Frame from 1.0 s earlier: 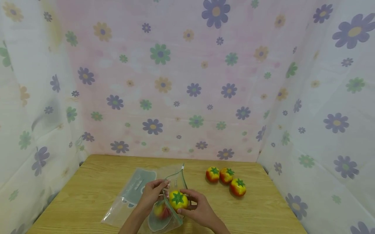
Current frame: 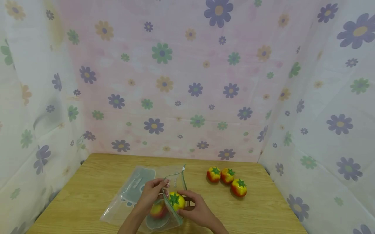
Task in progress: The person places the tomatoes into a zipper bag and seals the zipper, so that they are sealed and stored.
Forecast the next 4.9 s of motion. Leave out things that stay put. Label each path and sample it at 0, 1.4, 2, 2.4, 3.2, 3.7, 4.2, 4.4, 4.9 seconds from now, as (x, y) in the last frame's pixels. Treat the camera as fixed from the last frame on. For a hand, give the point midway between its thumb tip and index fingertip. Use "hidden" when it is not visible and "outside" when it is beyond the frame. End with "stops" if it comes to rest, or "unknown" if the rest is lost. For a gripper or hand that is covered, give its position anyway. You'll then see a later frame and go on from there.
yellow-red tomato: (176, 201) (170, 205) (168, 208) stops
right hand: (180, 202) (175, 202) (173, 202) (175, 201) (199, 187) (208, 192) (222, 188) (223, 187) (225, 183)

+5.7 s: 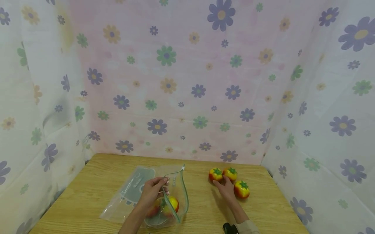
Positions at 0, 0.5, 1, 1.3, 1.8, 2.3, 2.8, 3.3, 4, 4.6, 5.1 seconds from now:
yellow-red tomato: (216, 175) (212, 174) (209, 174) (209, 174) (209, 175) (209, 175) (209, 177) (205, 181) (199, 186) (191, 194) (181, 204)
right hand: (223, 178) (219, 175) (216, 174) (215, 173) (215, 174) (214, 174) (214, 177) (211, 182) (205, 186) (196, 193) (186, 201)

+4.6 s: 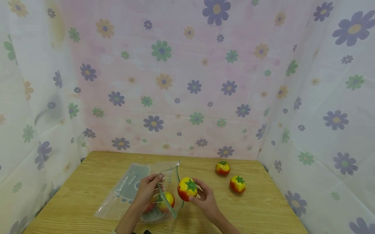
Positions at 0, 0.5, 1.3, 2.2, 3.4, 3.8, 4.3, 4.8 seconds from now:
yellow-red tomato: (187, 189) (178, 199) (170, 200) (166, 201) (162, 204) (167, 201) stops
right hand: (193, 188) (183, 196) (174, 198) (171, 200) (171, 200) (180, 197) (191, 193) (209, 183)

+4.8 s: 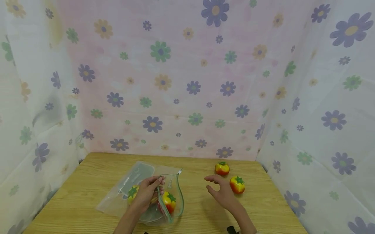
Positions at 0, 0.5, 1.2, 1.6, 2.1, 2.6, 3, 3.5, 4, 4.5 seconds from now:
yellow-red tomato: (237, 185) (236, 184) (237, 184) (236, 185) (236, 185) (236, 185) (235, 185) (232, 186) (225, 187) (212, 195)
right hand: (209, 184) (233, 176) (242, 182) (241, 183) (241, 183) (241, 183) (240, 183) (236, 184) (229, 186) (217, 193)

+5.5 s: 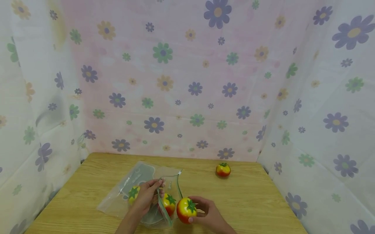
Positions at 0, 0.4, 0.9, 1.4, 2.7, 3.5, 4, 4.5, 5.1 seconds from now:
yellow-red tomato: (187, 210) (181, 211) (178, 210) (176, 210) (172, 204) (167, 206) (167, 204) (163, 205) (163, 206)
right hand: (191, 207) (186, 208) (183, 207) (180, 206) (176, 204) (171, 203) (172, 202) (171, 202) (184, 190)

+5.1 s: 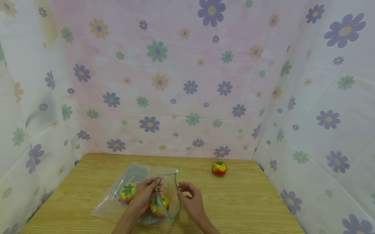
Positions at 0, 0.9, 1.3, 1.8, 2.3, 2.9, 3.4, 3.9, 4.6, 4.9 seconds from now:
right hand: (181, 189) (200, 182) (211, 178) (221, 173) (227, 167) (224, 166) (222, 166) stops

